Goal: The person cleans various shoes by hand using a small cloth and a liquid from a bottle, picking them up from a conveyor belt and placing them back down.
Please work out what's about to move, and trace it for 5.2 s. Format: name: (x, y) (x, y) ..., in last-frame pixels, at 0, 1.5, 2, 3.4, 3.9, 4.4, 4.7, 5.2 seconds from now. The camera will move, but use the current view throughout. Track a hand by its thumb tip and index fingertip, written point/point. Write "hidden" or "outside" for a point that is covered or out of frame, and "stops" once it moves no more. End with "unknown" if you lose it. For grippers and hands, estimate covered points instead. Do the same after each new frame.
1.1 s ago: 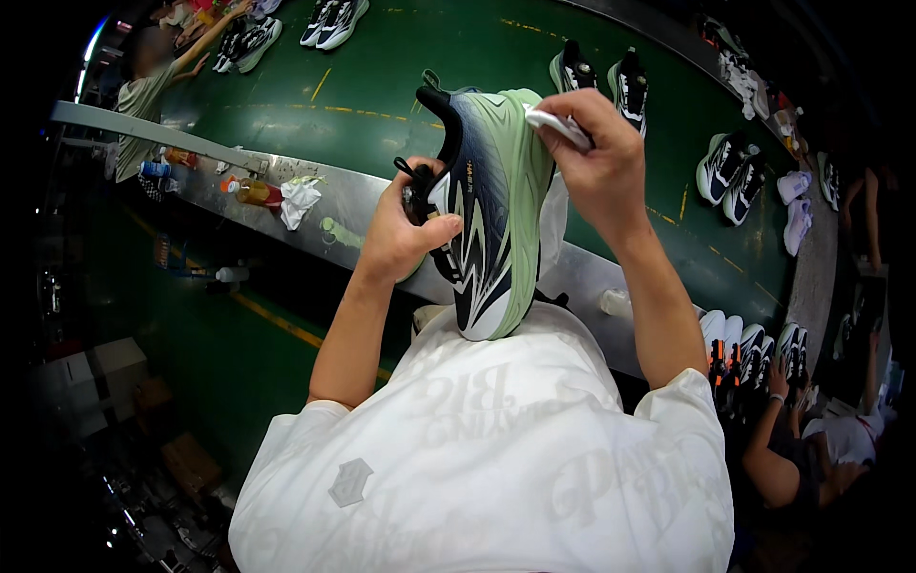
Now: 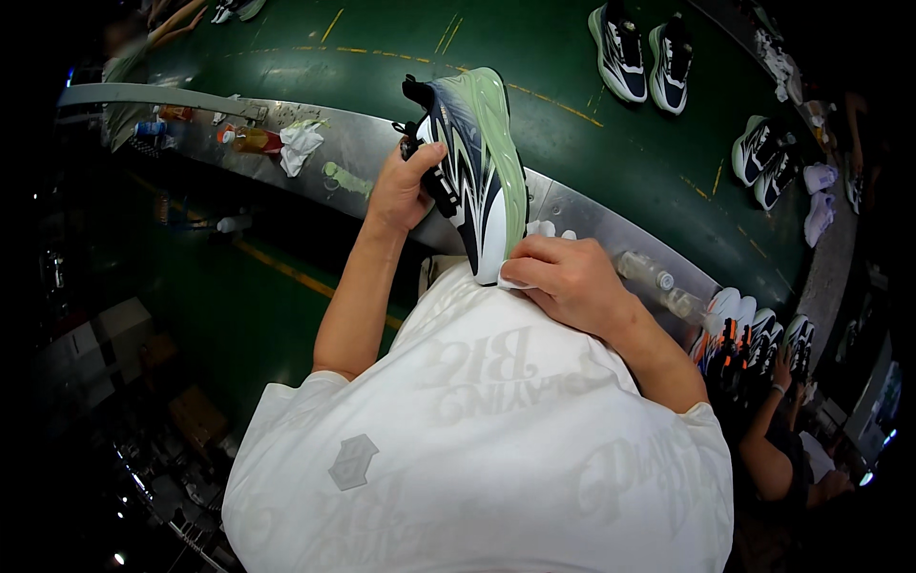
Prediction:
navy and white sneaker with green sole: (472, 172) (441, 189) (421, 136) (520, 123) (512, 128) (501, 125) stops
small white cloth: (512, 281) (432, 174) (467, 119) (560, 28) (538, 33) (543, 61) (490, 124) (456, 178)
left hand: (443, 144)/(455, 133) (413, 179)/(418, 191) (357, 155)/(401, 139) (462, 226)/(469, 118) (462, 224)/(469, 119) (461, 214)/(465, 118) (457, 209)/(465, 123) (456, 203)/(459, 127)
right hand: (521, 282)/(516, 276) (432, 184)/(431, 176) (452, 143)/(446, 131) (540, 29)/(542, 16) (520, 38)/(525, 21) (528, 65)/(533, 47) (487, 124)/(486, 107) (462, 178)/(450, 160)

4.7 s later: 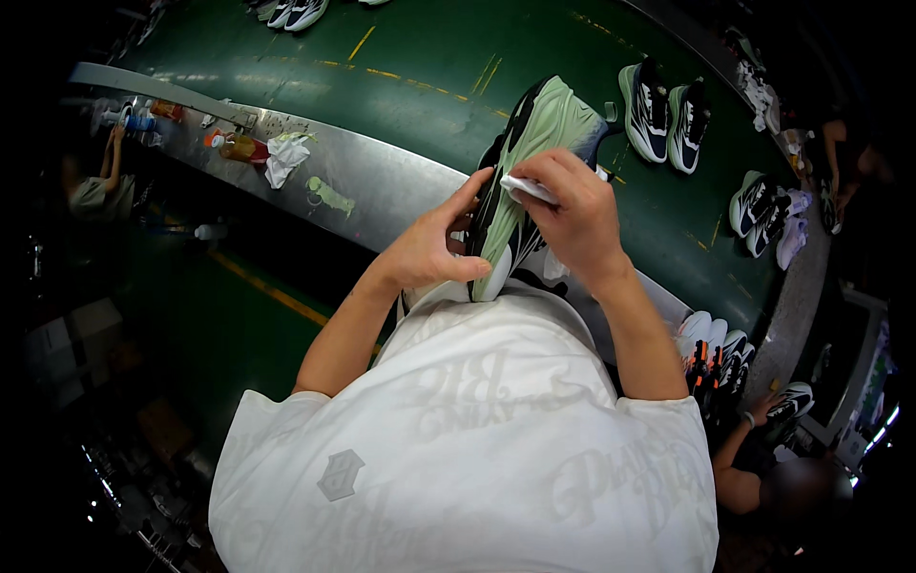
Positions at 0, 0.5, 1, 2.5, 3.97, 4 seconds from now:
navy and white sneaker with green sole: (532, 179) (524, 175) (512, 176) (473, 169) (416, 203) (416, 203)
small white cloth: (527, 188) (487, 237) (485, 232) (439, 274) (547, 211) (546, 214)
left hand: (486, 269)/(488, 171) (479, 257)/(477, 171) (468, 226)/(470, 176) (428, 184)/(460, 174) (446, 188)/(461, 167) (445, 185)/(460, 167)
right hand: (522, 185)/(526, 171) (490, 236)/(484, 221) (478, 236)/(478, 220) (457, 274)/(447, 268) (544, 201)/(542, 201) (543, 204)/(541, 204)

